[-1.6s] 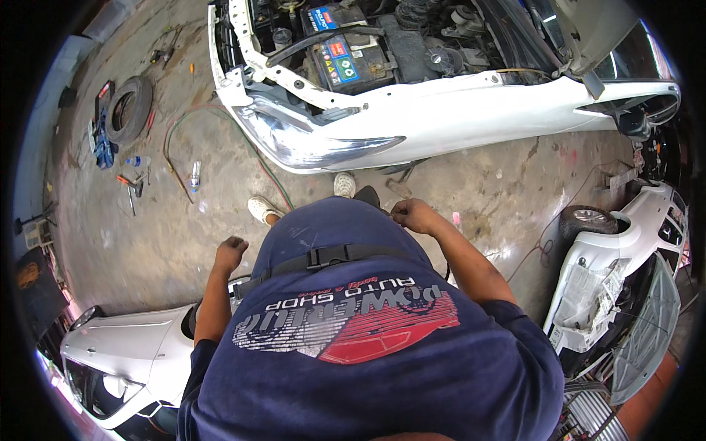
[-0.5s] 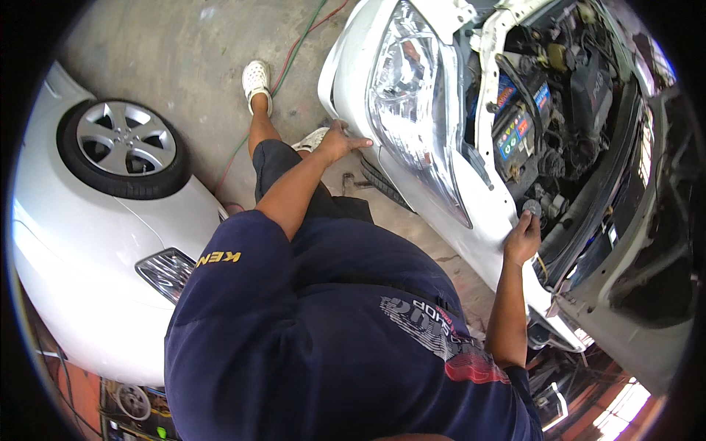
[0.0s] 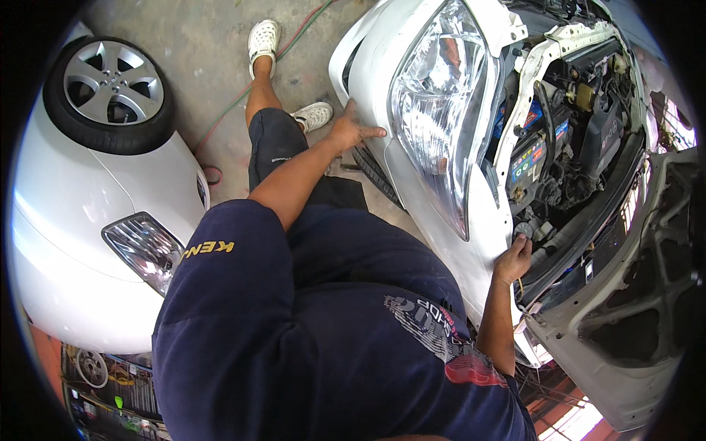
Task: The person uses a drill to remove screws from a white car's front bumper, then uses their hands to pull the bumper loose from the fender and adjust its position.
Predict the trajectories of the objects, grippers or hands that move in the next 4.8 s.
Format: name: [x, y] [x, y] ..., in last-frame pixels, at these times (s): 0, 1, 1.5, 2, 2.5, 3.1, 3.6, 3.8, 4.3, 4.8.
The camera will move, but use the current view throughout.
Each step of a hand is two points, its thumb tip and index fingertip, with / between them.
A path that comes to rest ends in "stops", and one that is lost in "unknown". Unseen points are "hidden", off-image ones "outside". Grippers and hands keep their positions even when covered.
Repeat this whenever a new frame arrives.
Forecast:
left hand: [385, 135]/[350, 101] [388, 135]/[359, 123] [380, 134]/[387, 60] [380, 134]/[389, 63] [376, 132]/[390, 65] [198, 83]/[191, 64] unknown
right hand: [523, 234]/[520, 236] [521, 238]/[520, 236] [520, 238]/[518, 237] [519, 240]/[517, 239] [518, 241]/[517, 240] [507, 236]/[515, 239] [489, 175]/[503, 181] [499, 161]/[509, 168] [531, 12]/[541, 20] unknown

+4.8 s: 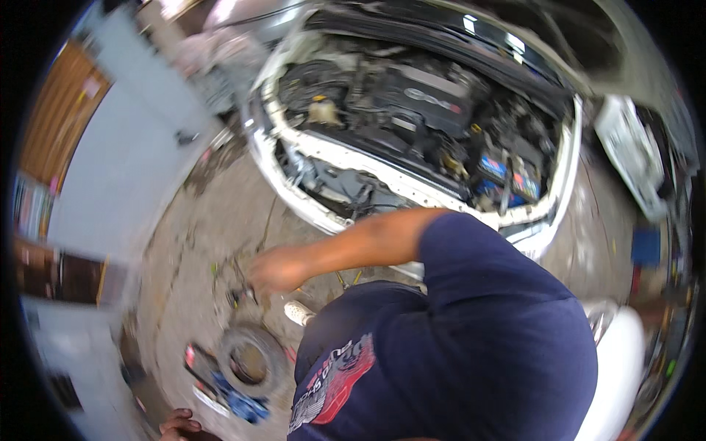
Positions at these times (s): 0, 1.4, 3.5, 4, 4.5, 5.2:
white car hood: [585, 39] hidden hidden outside outside [389, 119]
left hand: outside/[173, 437] [246, 18]/[247, 14] [300, 107]/[309, 104] [286, 43]/[296, 36] outside [262, 146]/[280, 128]

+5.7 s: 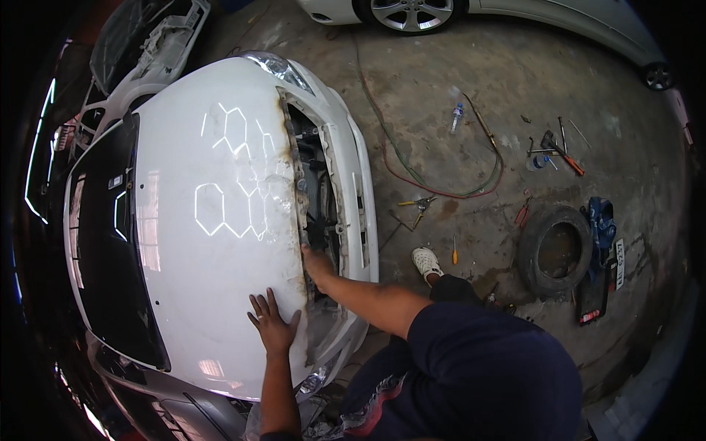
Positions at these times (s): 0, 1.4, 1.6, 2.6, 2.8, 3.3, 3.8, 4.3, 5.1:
white car hood: [218, 226] [247, 314] [242, 321] [273, 326] [273, 329] [277, 329] [268, 320] [259, 312] [251, 250]
left hand: [297, 315]/[266, 290] [289, 307]/[276, 269] [291, 335]/[277, 302] [340, 366]/[338, 361] [340, 377]/[337, 372] [361, 400]/[357, 396] [353, 391]/[349, 388] [299, 404]/[299, 406] [372, 325]/[369, 315]
right hand: [301, 246]/[309, 253] [387, 245]/[398, 243] [429, 260]/[440, 258] [328, 319]/[335, 306] [316, 316]/[325, 302] [318, 316]/[319, 308] [319, 309]/[326, 294] [323, 306]/[323, 302] [524, 280]/[527, 280]

